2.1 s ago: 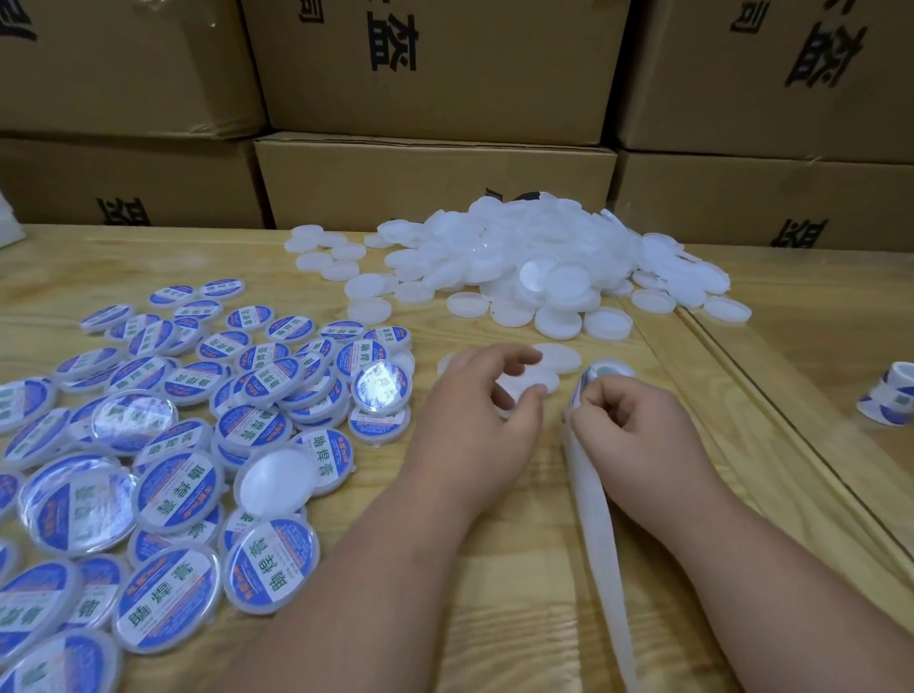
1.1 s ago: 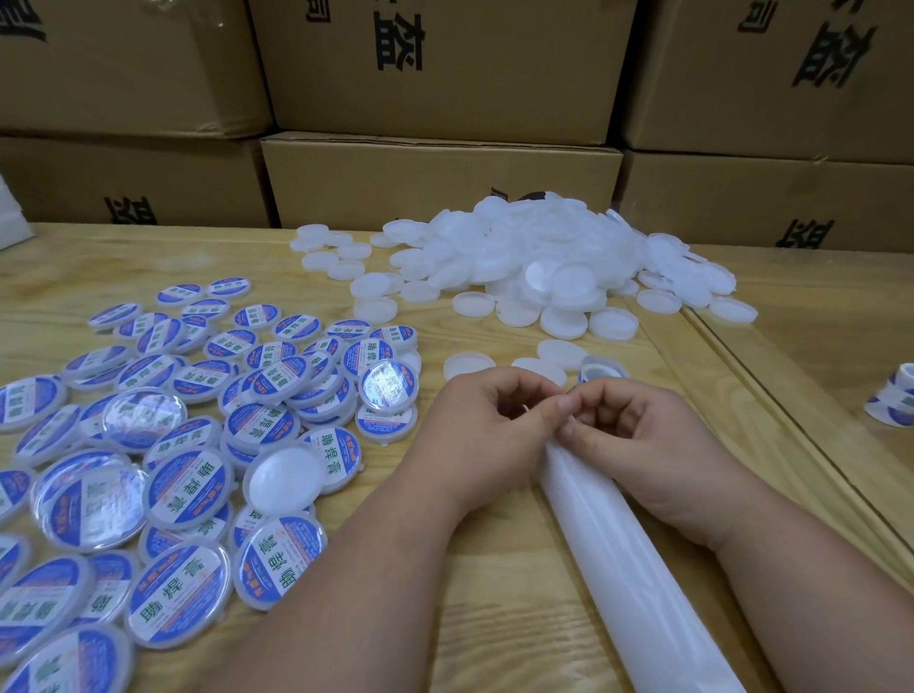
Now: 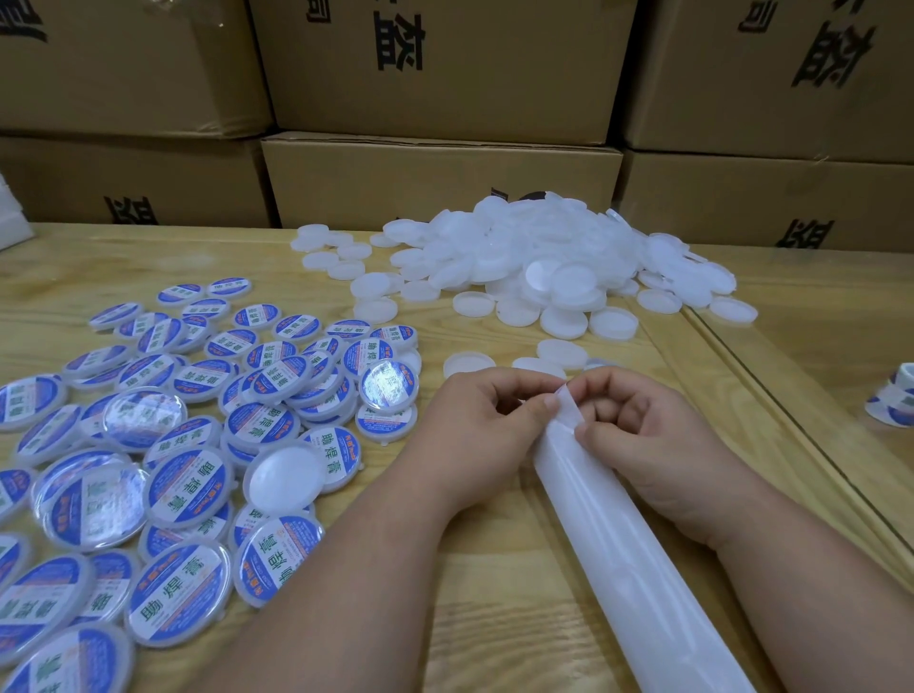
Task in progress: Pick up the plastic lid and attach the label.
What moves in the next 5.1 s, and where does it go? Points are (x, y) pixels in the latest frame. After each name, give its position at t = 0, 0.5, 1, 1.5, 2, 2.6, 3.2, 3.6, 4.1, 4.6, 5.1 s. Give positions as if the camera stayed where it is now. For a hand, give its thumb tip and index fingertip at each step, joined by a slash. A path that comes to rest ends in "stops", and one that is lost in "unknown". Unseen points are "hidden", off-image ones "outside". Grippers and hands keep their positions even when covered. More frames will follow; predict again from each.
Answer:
translucent round plastic lid: hidden hidden hidden (506, 382) (498, 379) (521, 389) (521, 390) (511, 376) (495, 370) (457, 342) (401, 369)
round blue and white label: (561, 394) (509, 356) (538, 388) (576, 360) (529, 394) (521, 395) (521, 393) (512, 379) (495, 370) (457, 342) (401, 369)
left hand: (556, 396)/(572, 385) (481, 362)/(507, 340) (507, 378)/(540, 378) (531, 370)/(536, 334) (486, 363)/(523, 340) (511, 390)/(547, 357) (508, 393)/(551, 358) (514, 402)/(534, 342) (536, 366)/(511, 335) (453, 338)/(449, 296) (344, 346)/(280, 309)
right hand: (572, 426)/(555, 406) (574, 428)/(590, 419) (565, 401)/(566, 398) (589, 383)/(599, 389) (545, 405)/(552, 418) (549, 400)/(543, 407) (544, 398)/(538, 407) (555, 397)/(535, 388) (586, 397)/(583, 324) (586, 394)/(583, 333) (590, 394)/(584, 338)

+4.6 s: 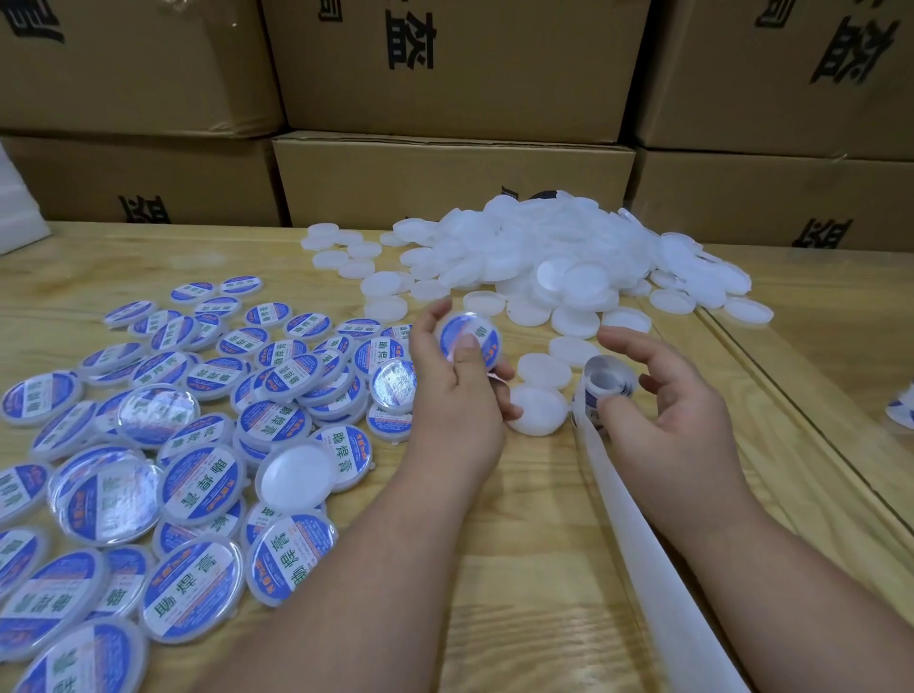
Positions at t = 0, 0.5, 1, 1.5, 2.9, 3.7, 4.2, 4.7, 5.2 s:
label roll with white backing strip: (617, 497) (618, 494) (621, 497) (638, 483) (602, 498) (612, 498) (598, 498) (610, 497) (607, 499)
translucent round plastic lid: (468, 342) (412, 369) (351, 398) stops
translucent round plastic lid: (537, 407) (537, 407) (536, 405) (523, 390) (523, 390) (514, 383) (519, 386) (518, 384) (500, 375)
round blue and white label: (468, 342) (412, 369) (351, 398) stops
left hand: (464, 337)/(461, 295) (355, 345)/(292, 308) (555, 408)/(541, 354) (544, 392)/(542, 343) (557, 394)/(549, 366) (565, 386)/(542, 357) (566, 390)/(550, 359) (571, 391)/(550, 356) (538, 376)/(526, 344)
right hand: (599, 395)/(597, 333) (603, 395)/(598, 338) (642, 375)/(625, 416) (593, 385)/(657, 440) (560, 418)/(552, 407) (593, 436)/(551, 408) (561, 423)/(555, 410) (578, 421)/(555, 397) (584, 416)/(575, 387)

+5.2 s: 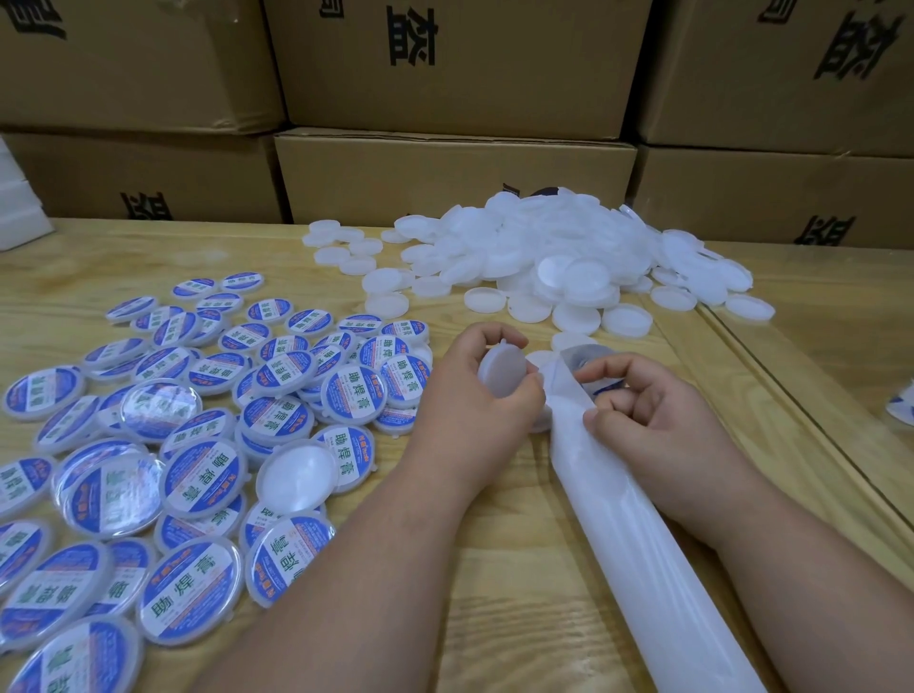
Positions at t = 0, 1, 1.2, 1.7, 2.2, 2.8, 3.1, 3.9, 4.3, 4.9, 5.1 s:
translucent round plastic lid: (501, 369) (463, 352) (482, 359) (510, 389) (523, 379) (538, 378) (541, 379) (546, 379) (537, 373) (501, 359) (493, 362)
round blue and white label: (543, 369) (525, 343) (543, 353) (569, 358) (537, 398) (545, 386) (545, 386) (552, 386) (542, 381) (501, 359) (493, 362)
left hand: (539, 371)/(527, 340) (500, 349)/(490, 324) (514, 361)/(513, 337) (496, 342)/(537, 357) (496, 332)/(543, 341) (524, 349)/(568, 341) (529, 397)/(569, 347) (532, 391)/(579, 347) (530, 399)/(570, 343) (542, 366)/(517, 318) (520, 323)/(515, 330)
right hand: (585, 412)/(576, 382) (591, 382)/(593, 368) (582, 386)/(572, 372) (578, 381)/(581, 373) (549, 403)/(552, 390) (560, 393)/(562, 384) (559, 391)/(559, 383) (564, 387)/(565, 381) (571, 380)/(564, 383) (629, 369)/(606, 342) (634, 375)/(612, 352)

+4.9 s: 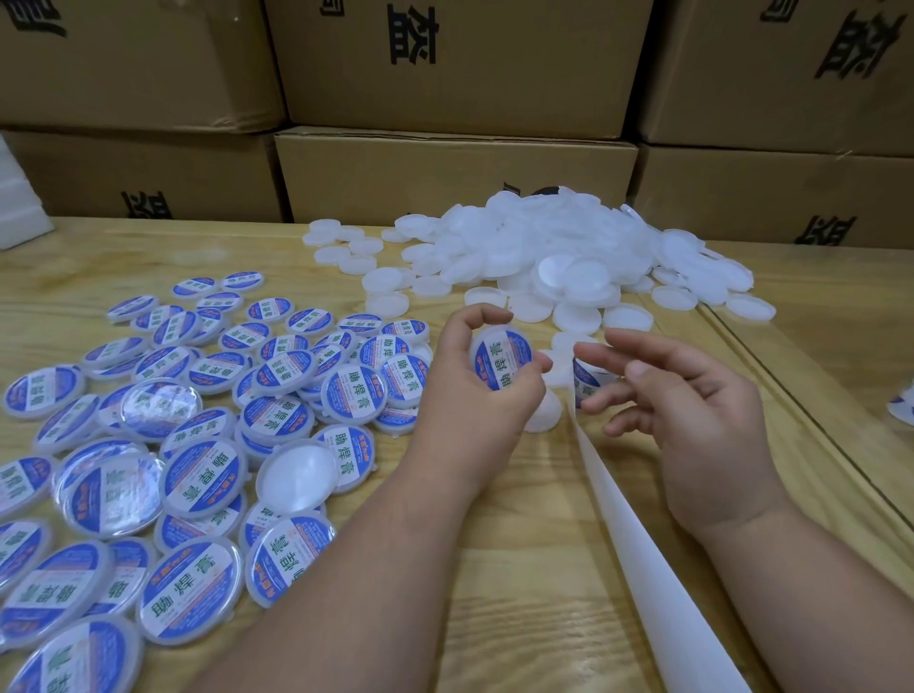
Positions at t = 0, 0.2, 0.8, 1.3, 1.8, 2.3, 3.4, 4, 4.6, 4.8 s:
label roll with white backing strip: (607, 493) (607, 493) (607, 493) (607, 493) (606, 491) (606, 490) (624, 490) (617, 492) (615, 492) (625, 484)
translucent round plastic lid: (501, 359) (494, 361) (389, 327) (372, 453) stops
translucent round plastic lid: (544, 412) (544, 412) (544, 412) (544, 412) (535, 408) hidden (539, 398) (529, 393) (507, 380) (478, 368)
round blue and white label: (501, 359) (494, 361) (389, 327) (372, 453) stops
left hand: (543, 366)/(518, 318) (520, 323)/(515, 330) (423, 336)/(337, 283) (498, 336)/(513, 322) (561, 420)/(531, 388) (539, 343)/(531, 374) (540, 408)/(578, 339) (575, 392)/(573, 343) (530, 371)/(551, 346) (503, 365)/(524, 343)
right hand: (629, 369)/(607, 341) (635, 375)/(612, 351) (632, 380)/(609, 369) (623, 378)/(606, 380) (598, 379)/(584, 392) (587, 366)/(584, 415) (603, 406)/(572, 390) (576, 408)/(566, 399) (606, 420)/(570, 375) (622, 416)/(587, 362)

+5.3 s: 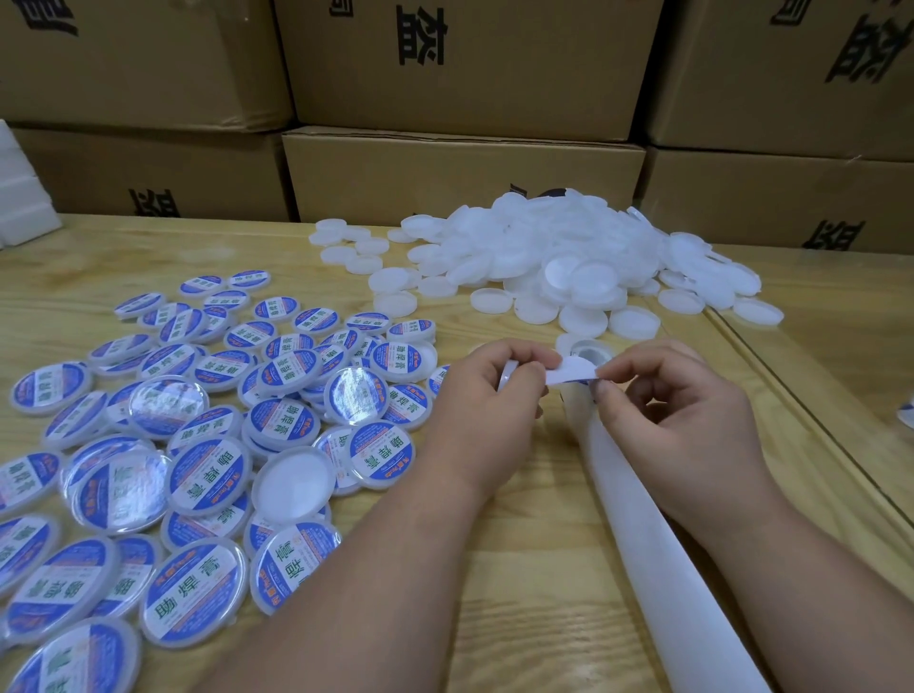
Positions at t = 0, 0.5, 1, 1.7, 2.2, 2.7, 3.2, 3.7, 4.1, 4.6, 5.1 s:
translucent round plastic lid: (507, 376) (513, 367) (527, 379) (544, 386) (532, 372) (503, 363) (422, 340) (372, 341) stops
translucent round plastic lid: (491, 360) (491, 360) (491, 360) (491, 360) (491, 360) (491, 360) (491, 360) (491, 360) (535, 399) (519, 387) (536, 387)
round blue and white label: (570, 372) (599, 344) (554, 380) (550, 389) (533, 373) (503, 363) (422, 340) (372, 341) stops
left hand: (538, 369)/(566, 367) (531, 362)/(548, 345) (527, 380)/(560, 344) (534, 384)/(569, 355) (548, 388)/(553, 339) (500, 316)/(512, 325) (453, 361)/(398, 308) (514, 387)/(551, 329) (538, 408)/(536, 364) (543, 356)/(536, 385) (560, 375)/(557, 340)
right hand: (592, 387)/(597, 385) (630, 357)/(634, 352) (580, 383)/(616, 341) (574, 393)/(604, 344) (597, 381)/(601, 344) (631, 379)/(619, 360) (632, 380)/(618, 366) (630, 384)/(612, 373) (589, 378)/(579, 396) (562, 411)/(567, 423) (610, 436)/(622, 444)

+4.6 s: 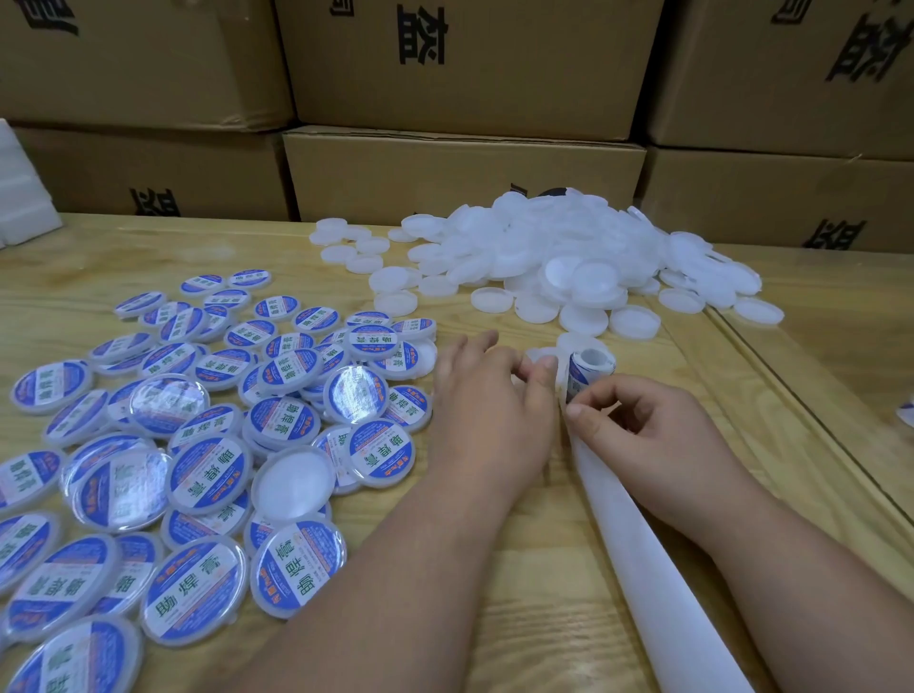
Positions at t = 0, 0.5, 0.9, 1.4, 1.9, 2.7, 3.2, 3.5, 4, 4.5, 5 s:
translucent round plastic lid: (520, 384) (536, 384) (540, 390) (541, 390) (534, 387) (542, 389) (485, 363) (498, 368) (503, 368) (524, 364) (539, 383)
round blue and white label: hidden hidden hidden hidden (568, 389) (549, 376) (536, 368) (559, 369) (568, 364) (594, 346) (549, 380)
left hand: (543, 355)/(536, 384) (560, 373)/(557, 339) (560, 380)/(578, 352) (571, 386)/(578, 355) (560, 381)/(573, 352) (568, 383)/(597, 361) (501, 363)/(528, 345) (520, 367)/(547, 353) (531, 356)/(552, 349) (551, 362)/(556, 340) (526, 388)/(539, 333)
right hand: (563, 409)/(568, 421) (610, 435)/(622, 443) (606, 424)/(608, 443) (563, 405)/(554, 395) (600, 424)/(562, 387) (580, 405)/(571, 401) (606, 419)/(589, 393) (591, 386)/(598, 378) (583, 386)/(593, 386) (607, 359)/(621, 355) (576, 389)/(609, 344)

